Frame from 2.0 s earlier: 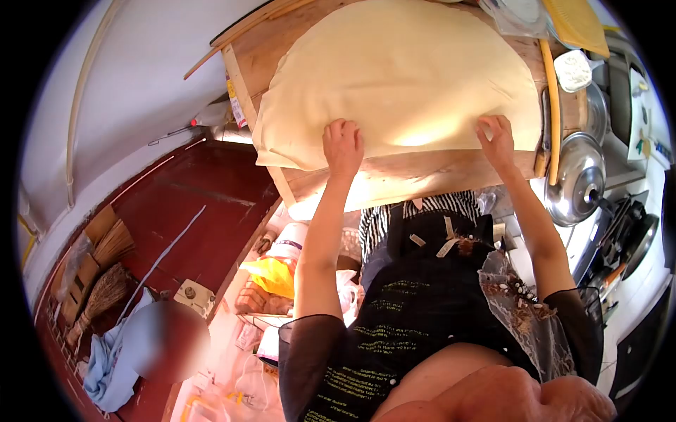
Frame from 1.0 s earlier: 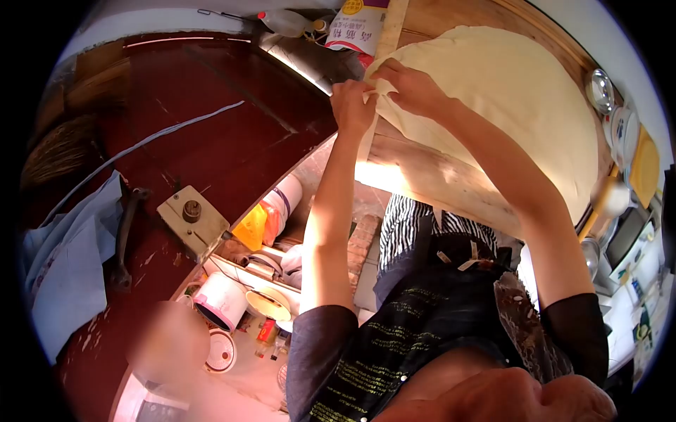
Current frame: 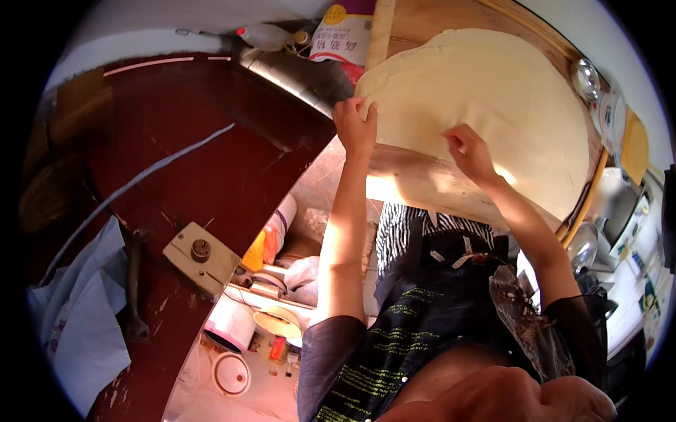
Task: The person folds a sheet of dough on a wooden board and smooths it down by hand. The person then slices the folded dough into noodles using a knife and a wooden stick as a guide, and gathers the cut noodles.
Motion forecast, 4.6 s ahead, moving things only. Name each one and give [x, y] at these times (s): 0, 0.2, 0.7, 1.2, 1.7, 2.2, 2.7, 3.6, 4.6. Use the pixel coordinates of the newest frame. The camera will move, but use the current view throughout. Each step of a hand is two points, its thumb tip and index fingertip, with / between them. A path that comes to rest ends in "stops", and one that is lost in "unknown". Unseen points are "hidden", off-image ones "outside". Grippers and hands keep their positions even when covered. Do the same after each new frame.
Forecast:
left hand: [374, 108]/[361, 104] [393, 94]/[374, 88] [378, 84]/[368, 87] [501, 151]/[509, 130] [517, 116]/[525, 99] [502, 143]/[507, 127] [495, 162]/[500, 145] [411, 233]/[410, 230] [357, 363]/[360, 361]
right hand: [451, 140]/[446, 133] [500, 153]/[503, 144] [505, 145]/[519, 123] [538, 151]/[554, 140] [548, 115]/[561, 101] [543, 104]/[551, 84] unknown

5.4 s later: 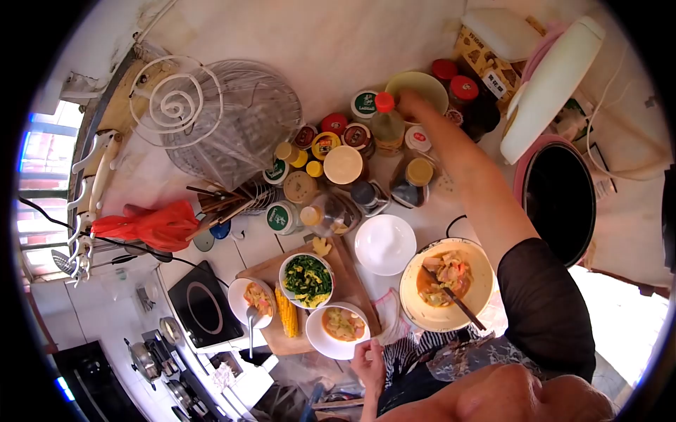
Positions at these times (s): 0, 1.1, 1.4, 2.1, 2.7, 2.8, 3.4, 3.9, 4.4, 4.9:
left hand: [374, 341]/[375, 345] [359, 395]/[362, 396] outside outside outside outside outside outside outside unknown
right hand: [394, 115]/[396, 107] [407, 73]/[412, 66] [330, 127]/[324, 115] outside outside outside outside outside outside outside

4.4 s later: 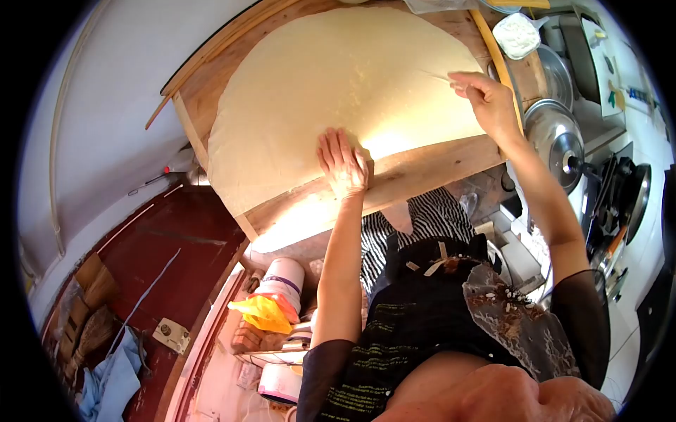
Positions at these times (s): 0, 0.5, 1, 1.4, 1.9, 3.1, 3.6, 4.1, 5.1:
right hand: [454, 98]/[440, 89] [452, 100]/[436, 91] [466, 72]/[462, 66] [453, 44]/[458, 36] [449, 43]/[459, 41] [427, 87]/[431, 65] [429, 82]/[429, 63] [422, 75]/[419, 60] [446, 54]/[459, 33]

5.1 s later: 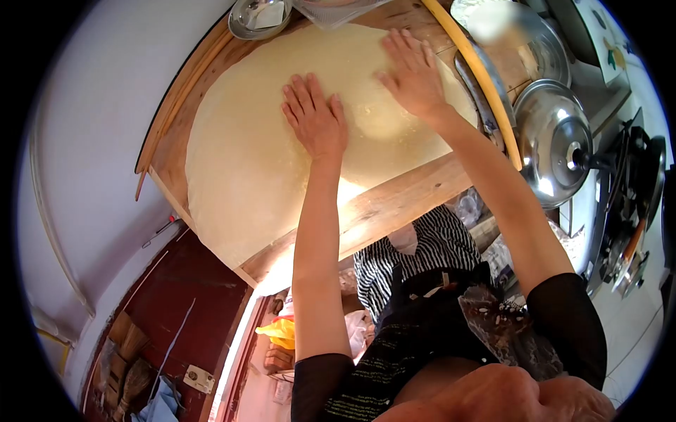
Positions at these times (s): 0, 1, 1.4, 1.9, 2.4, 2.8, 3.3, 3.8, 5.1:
left hand: [342, 98]/[317, 75] [290, 201]/[269, 186] [291, 199]/[270, 183] [303, 172]/[280, 155] [364, 188]/[363, 169] [353, 168]/[374, 139] [324, 354]/[340, 346] outside outside/[391, 421]
right hand: [386, 76]/[396, 44] [267, 162]/[250, 135] [332, 100]/[338, 66] [376, 94]/[389, 62] [417, 148]/[415, 121] [387, 154]/[378, 136] [346, 291]/[330, 289] [343, 405]/[339, 402] [397, 395]/[395, 394]

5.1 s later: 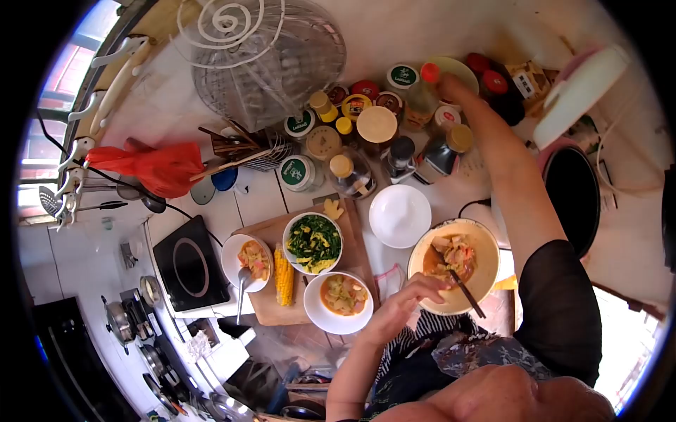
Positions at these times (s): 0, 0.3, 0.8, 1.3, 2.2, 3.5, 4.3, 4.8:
left hand: [399, 307]/[443, 305] [373, 299]/[422, 291] [335, 366]/[384, 347] outside outside outside stops
right hand: [431, 91]/[436, 89] [426, 93]/[427, 89] [442, 62]/[447, 59] [293, 151]/[285, 131] outside outside outside outside

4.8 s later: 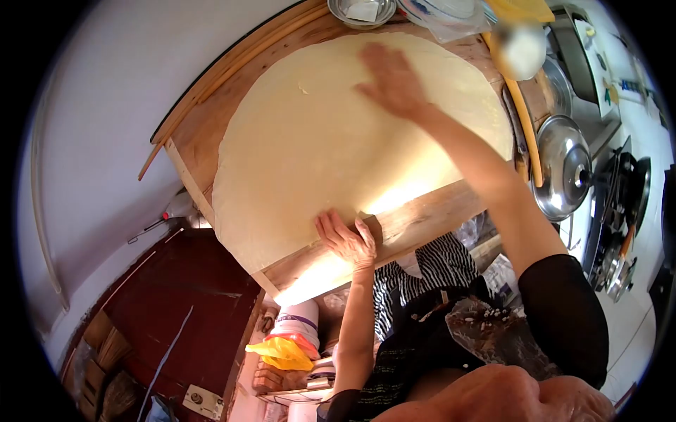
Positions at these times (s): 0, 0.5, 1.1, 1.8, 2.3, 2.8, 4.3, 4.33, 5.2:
large pale dough sheet: [343, 132] [343, 132] [343, 132] [350, 123] [350, 134] [355, 138] [384, 99] stops
left hand: [357, 219]/[331, 211] [362, 213]/[336, 204] [367, 209]/[338, 201] [264, 252]/[257, 255] [242, 242]/[243, 251] [230, 259]/[225, 271] [384, 127]/[373, 120] [375, 127]/[363, 120] [369, 100]/[361, 99]
right hand: [362, 86]/[365, 53] [366, 151]/[375, 111] [467, 118]/[487, 93] [360, 219]/[356, 188] [286, 166]/[277, 137] [274, 273]/[257, 256] [501, 97]/[502, 90] [504, 97]/[506, 88] [497, 142]/[492, 148]

